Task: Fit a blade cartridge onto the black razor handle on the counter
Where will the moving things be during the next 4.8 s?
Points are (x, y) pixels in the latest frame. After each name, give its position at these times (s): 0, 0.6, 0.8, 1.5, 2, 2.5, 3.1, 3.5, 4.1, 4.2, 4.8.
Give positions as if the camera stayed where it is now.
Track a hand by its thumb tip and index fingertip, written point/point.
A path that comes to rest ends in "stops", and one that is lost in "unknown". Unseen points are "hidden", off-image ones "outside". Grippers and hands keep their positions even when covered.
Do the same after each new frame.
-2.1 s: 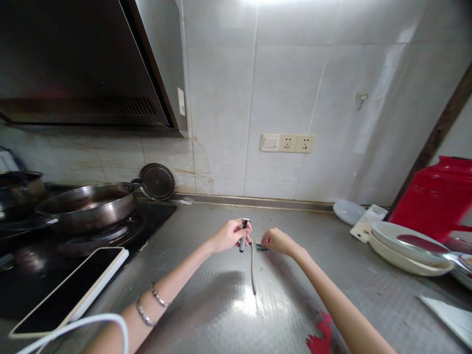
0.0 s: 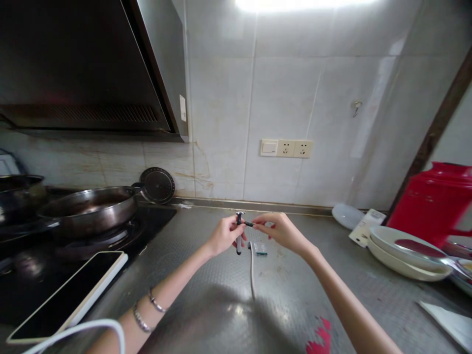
black and grey razor handle: (239, 234) (237, 231) (239, 231) (245, 240) (244, 241) (244, 241) (244, 242) (244, 243) (245, 244) (245, 244) (242, 239)
left hand: (248, 225)/(245, 227) (245, 221)/(242, 221) (246, 222)/(244, 221) (258, 239)/(248, 238) (258, 237)/(245, 239) (257, 235)/(244, 239) (258, 236)/(245, 241) (258, 237)/(246, 241) (258, 236)/(247, 242) (258, 236)/(248, 242) (254, 232)/(248, 233)
right hand: (255, 226)/(250, 225) (256, 223)/(250, 221) (259, 219)/(253, 216) (256, 219)/(252, 216) (255, 221)/(250, 219) (254, 221)/(250, 220) (254, 223)/(250, 221) (254, 224)/(250, 222) (255, 225)/(251, 224) (255, 225)/(252, 224) (256, 222)/(250, 217)

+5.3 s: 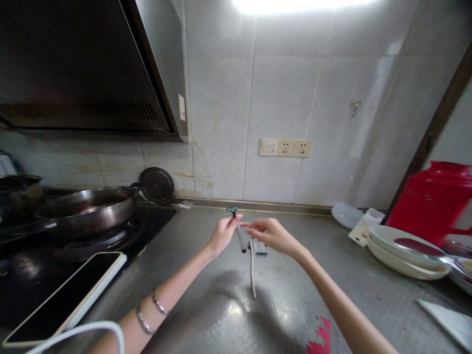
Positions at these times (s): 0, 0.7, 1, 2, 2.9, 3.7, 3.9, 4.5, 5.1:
black and grey razor handle: (239, 232) (239, 235) (249, 228) (299, 254) (294, 249) (242, 262) stops
black and green blade cartridge: (232, 209) (235, 210) (244, 208) (290, 238) (285, 234) (240, 243) stops
black and green blade cartridge: (230, 227) (230, 227) (230, 227) (230, 227) (230, 227) (230, 227) (230, 227) (238, 220) (265, 210)
left hand: (241, 216)/(245, 216) (243, 219)/(247, 220) (241, 218)/(245, 223) (238, 222)/(242, 232) (236, 220)/(239, 229) (225, 227)/(225, 225) (229, 230)/(228, 225) (238, 225)/(236, 223) (248, 215)/(256, 217)
right hand: (248, 230)/(249, 236) (240, 242)/(246, 250) (253, 235)/(258, 243) (302, 256)/(309, 266) (293, 254)/(301, 262) (242, 260)/(245, 261) (250, 245)/(255, 254) (264, 230)/(265, 237) (261, 223)/(258, 219)

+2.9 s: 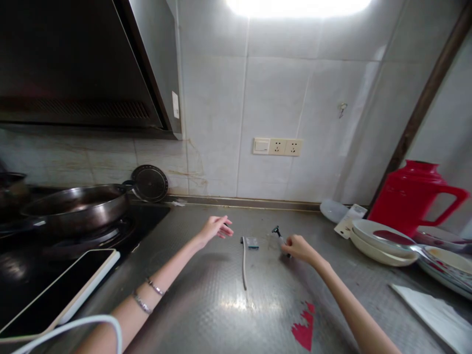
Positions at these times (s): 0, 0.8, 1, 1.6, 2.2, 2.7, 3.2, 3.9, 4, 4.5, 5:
black and grey razor handle: (283, 243) (234, 255) stops
black and green blade cartridge: (275, 229) (233, 238) stops
black and green blade cartridge: (224, 224) (224, 224) (224, 224) (227, 219) (246, 212) (246, 214) (247, 225) (248, 217) (248, 217) (247, 219) (254, 239)
left hand: (229, 216)/(232, 225) (218, 223)/(218, 222) (223, 227)/(221, 222) (231, 221)/(229, 219) (240, 211)/(248, 213) (242, 213)/(247, 217) (246, 222)/(249, 226) (247, 222)/(248, 226) (246, 220)/(245, 225) (243, 220)/(243, 225) (245, 234)/(245, 230)
right hand: (282, 247)/(289, 255) (234, 254)/(237, 255) (242, 240)/(247, 248) (255, 225)/(256, 232) (253, 219)/(249, 214) (252, 217)/(248, 212) (250, 222)/(245, 222) (252, 215)/(250, 214) (252, 216)/(250, 213) (254, 221)/(251, 220) (261, 239)/(258, 240)

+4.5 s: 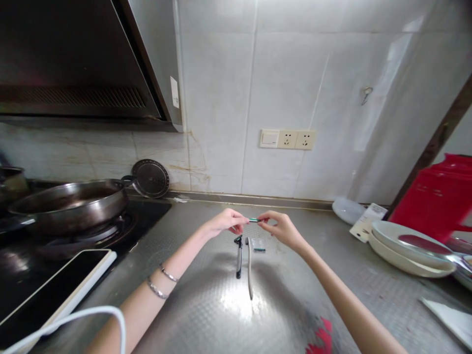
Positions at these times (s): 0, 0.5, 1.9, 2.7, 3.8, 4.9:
black and grey razor handle: (239, 258) (239, 258) (239, 258) (240, 256) (311, 257) (311, 258)
black and green blade cartridge: (237, 239) (237, 239) (237, 239) (238, 240) (302, 241) (301, 239)
black and green blade cartridge: (253, 220) (260, 241) hidden hidden (262, 246) hidden
white toothbrush: (249, 267) (249, 267) (249, 267) (249, 267) (251, 263) (332, 252)
left hand: (249, 222)/(249, 226) (251, 236)/(250, 231) (242, 216)/(242, 214) (222, 220)/(222, 220) (255, 270)/(249, 276) (282, 257)/(279, 238)
right hand: (261, 223)/(258, 221) (268, 242)/(264, 242) (248, 247)/(256, 258) (242, 262)/(240, 256) (314, 260)/(319, 266) (325, 247)/(334, 262)

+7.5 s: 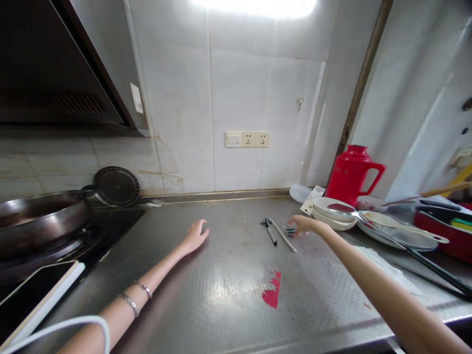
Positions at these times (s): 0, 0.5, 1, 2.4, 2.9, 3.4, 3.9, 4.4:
left hand: (208, 230)/(208, 224) (189, 232)/(190, 228) (191, 233)/(191, 229) (183, 236)/(182, 231) stops
right hand: (297, 237)/(288, 225) (285, 230)/(285, 230) (282, 235)/(283, 237) (244, 228)/(247, 233) (245, 229)/(248, 235) (245, 228)/(247, 234) (268, 230)/(274, 235) (272, 236)/(274, 239)

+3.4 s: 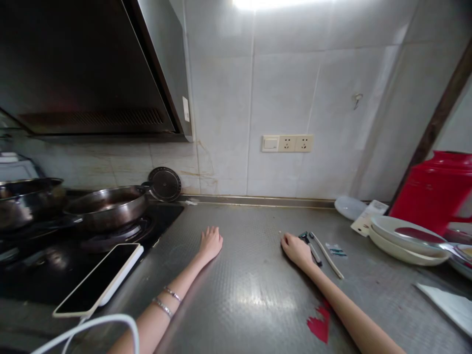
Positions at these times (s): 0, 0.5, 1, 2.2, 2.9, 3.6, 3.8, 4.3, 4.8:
black and grey razor handle: (313, 252) (313, 252) (313, 251) (272, 245) (242, 239) (236, 242) (236, 242) (235, 241) (239, 242)
black and green blade cartridge: (303, 235) (303, 235) (302, 235) (263, 225) (238, 223) (235, 227) (236, 227) (234, 228) (238, 228)
white toothbrush: (326, 255) (326, 255) (326, 255) (326, 255) (326, 255) (326, 253) (324, 252) (305, 246) (257, 244)
right hand: (283, 239)/(285, 245) (310, 245)/(318, 252) (315, 253)/(318, 257) (276, 250)/(280, 256) (289, 255)/(298, 263) (326, 259)/(335, 267) (327, 259)/(333, 267) (307, 254)/(311, 265) (258, 251)/(261, 256)

